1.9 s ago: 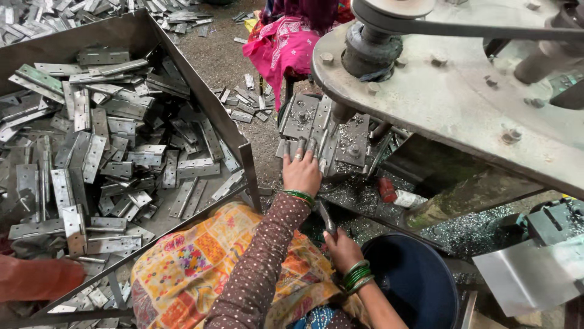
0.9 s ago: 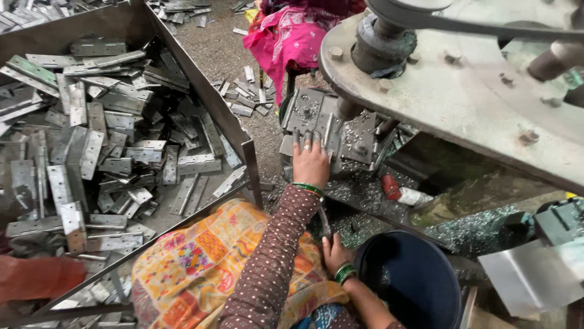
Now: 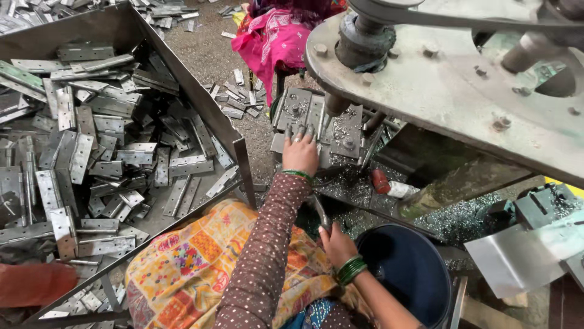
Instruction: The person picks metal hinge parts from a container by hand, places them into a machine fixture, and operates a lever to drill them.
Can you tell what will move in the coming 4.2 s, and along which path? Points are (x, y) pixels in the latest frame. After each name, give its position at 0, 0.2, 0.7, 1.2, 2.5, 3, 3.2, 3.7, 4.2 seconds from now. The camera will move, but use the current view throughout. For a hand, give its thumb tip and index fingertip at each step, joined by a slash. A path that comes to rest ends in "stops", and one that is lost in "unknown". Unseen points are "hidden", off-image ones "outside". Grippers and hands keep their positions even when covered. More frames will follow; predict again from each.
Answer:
steel hinge: (320, 123) (319, 122) (323, 122) (316, 108) (321, 172) (312, 142) (298, 136) (318, 139) (315, 140)
left hand: (314, 147)/(312, 144) (311, 149)/(310, 147) (313, 145)/(313, 139) (310, 134)/(308, 129) (309, 181)/(310, 173) (311, 159)/(309, 146) (295, 150)/(286, 140) (318, 161)/(311, 149) (310, 161)/(308, 153)

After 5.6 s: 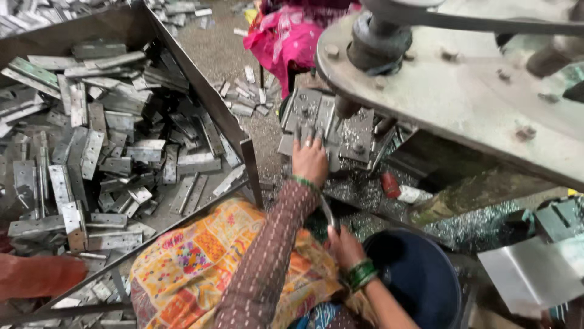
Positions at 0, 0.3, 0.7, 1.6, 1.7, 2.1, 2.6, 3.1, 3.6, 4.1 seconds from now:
bent metal lever handle: (328, 214) (324, 217) (329, 210) (333, 202) (333, 204) (337, 206) (327, 210) (330, 211) (325, 214) (323, 217)
steel hinge: (188, 195) (188, 195) (188, 195) (188, 195) (188, 195) (190, 184) (241, 143) (328, 142) (328, 141) (327, 131)
left hand: (319, 159)/(320, 152) (322, 142)/(320, 140) (327, 141)/(325, 141) (197, 191)/(172, 181) (184, 193)/(173, 178) (206, 197)/(190, 185) (251, 169)/(229, 151) (321, 167)/(317, 159) (322, 165)/(317, 159) (321, 154)/(317, 145)
right hand: (331, 227)/(337, 233) (324, 231)/(331, 234) (331, 225)/(338, 229) (340, 225)/(347, 229) (340, 225)/(347, 229) (342, 226)/(348, 232) (330, 226)/(335, 231) (329, 224)/(336, 232) (324, 228)/(331, 228) (323, 231)/(332, 229)

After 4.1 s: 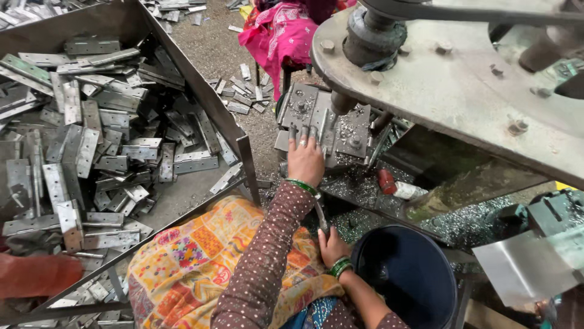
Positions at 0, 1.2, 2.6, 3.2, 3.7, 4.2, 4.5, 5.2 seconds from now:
bent metal lever handle: (321, 217) (326, 212) (330, 205) (329, 206) (329, 206) (325, 206) (330, 203) (329, 210)
steel hinge: (322, 129) (330, 116) (327, 158) (309, 132) (325, 149) (325, 132) (323, 128) (325, 120)
left hand: (317, 153)/(314, 144) (323, 145)/(320, 149) (308, 178)/(312, 163) (328, 148)/(326, 140) (325, 173)/(316, 157) (323, 157)/(317, 148) (315, 154)/(315, 141) (319, 156)/(316, 152)
right hand: (321, 230)/(330, 229) (324, 228)/(333, 230) (328, 220)/(337, 227) (329, 218)/(335, 226) (328, 218)/(335, 226) (323, 225)/(331, 224) (330, 220)/(336, 225) (329, 227)/(336, 232)

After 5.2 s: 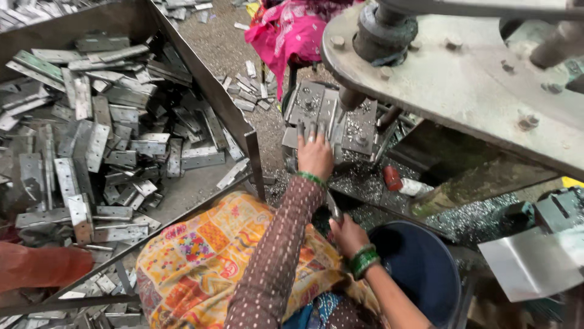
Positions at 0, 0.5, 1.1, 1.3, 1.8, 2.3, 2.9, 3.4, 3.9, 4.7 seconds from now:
steel hinge: (332, 117) (337, 115) (330, 136) (277, 169) hidden hidden hidden hidden hidden hidden
steel hinge: hidden hidden hidden hidden (148, 187) (215, 186) (220, 185) (215, 183) (214, 177) (257, 139)
left hand: (324, 153)/(322, 149) (327, 149)/(326, 145) (323, 152)/(321, 151) (278, 172)/(274, 164) (156, 186)/(152, 184) (214, 203)/(212, 197) (205, 199)/(206, 195) (200, 197)/(203, 189) (209, 192)/(206, 182) (256, 158)/(253, 147)
right hand: (334, 225)/(340, 229) (328, 227)/(340, 222) (326, 229)/(337, 229) (340, 225)/(352, 230) (345, 226)/(357, 227) (341, 221)/(353, 225) (341, 221)/(352, 224) (341, 222)/(352, 227) (338, 222)/(349, 226) (328, 223)/(337, 227)

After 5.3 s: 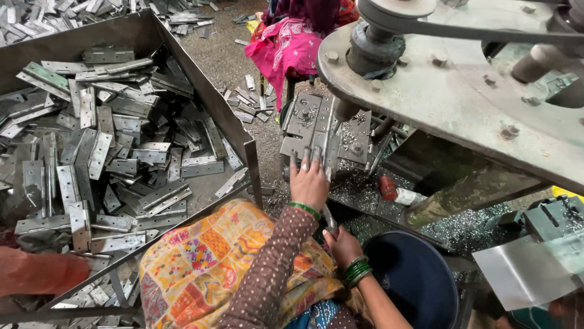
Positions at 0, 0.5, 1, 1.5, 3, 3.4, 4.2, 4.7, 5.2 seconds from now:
steel hinge: (325, 154) (327, 144) (327, 135) (331, 126) (328, 171) (328, 150) (326, 145) (325, 148) (325, 143)
left hand: (325, 179)/(320, 160) (323, 169)/(317, 163) (322, 158)/(319, 149) (326, 158)/(325, 154) (321, 189)/(320, 177) (331, 150)/(328, 146) (325, 162)/(320, 155) (319, 162)/(317, 162) (318, 164)/(315, 161)

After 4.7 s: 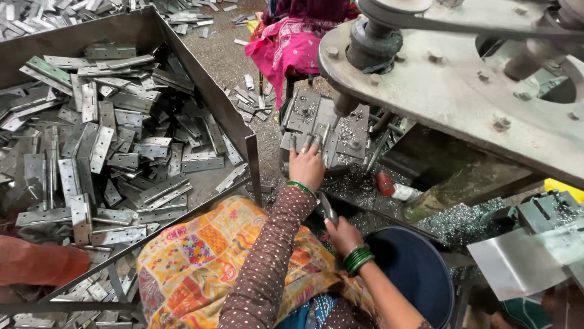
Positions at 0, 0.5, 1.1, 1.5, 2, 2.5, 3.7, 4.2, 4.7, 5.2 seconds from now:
bent metal lever handle: (328, 207) (323, 216) (323, 215) (329, 208) (330, 212) (325, 223) (327, 206) (325, 208) (329, 213) (323, 217)
steel hinge: (325, 143) (324, 137) (326, 131) (329, 118) (331, 123) (330, 141) hidden hidden hidden hidden
steel hinge: (166, 192) (166, 192) (166, 192) (166, 192) (166, 192) (166, 192) (141, 212) (294, 139) (324, 154) (324, 147)
left hand: (319, 157)/(317, 156) (318, 158)/(315, 155) (318, 156)/(317, 151) (323, 152)/(322, 152) (320, 152)/(321, 147) (326, 156)/(325, 157) (184, 198)/(183, 196) (292, 161)/(292, 150) (322, 180)/(317, 165) (318, 164)/(316, 158)
right hand: (327, 220)/(335, 228) (319, 231)/(329, 229) (320, 231)/(329, 231) (328, 223)/(336, 230) (330, 229)/(337, 231) (322, 238)/(331, 239) (330, 223)/(341, 231) (324, 225)/(335, 230) (324, 225)/(334, 231) (319, 232)/(329, 234)

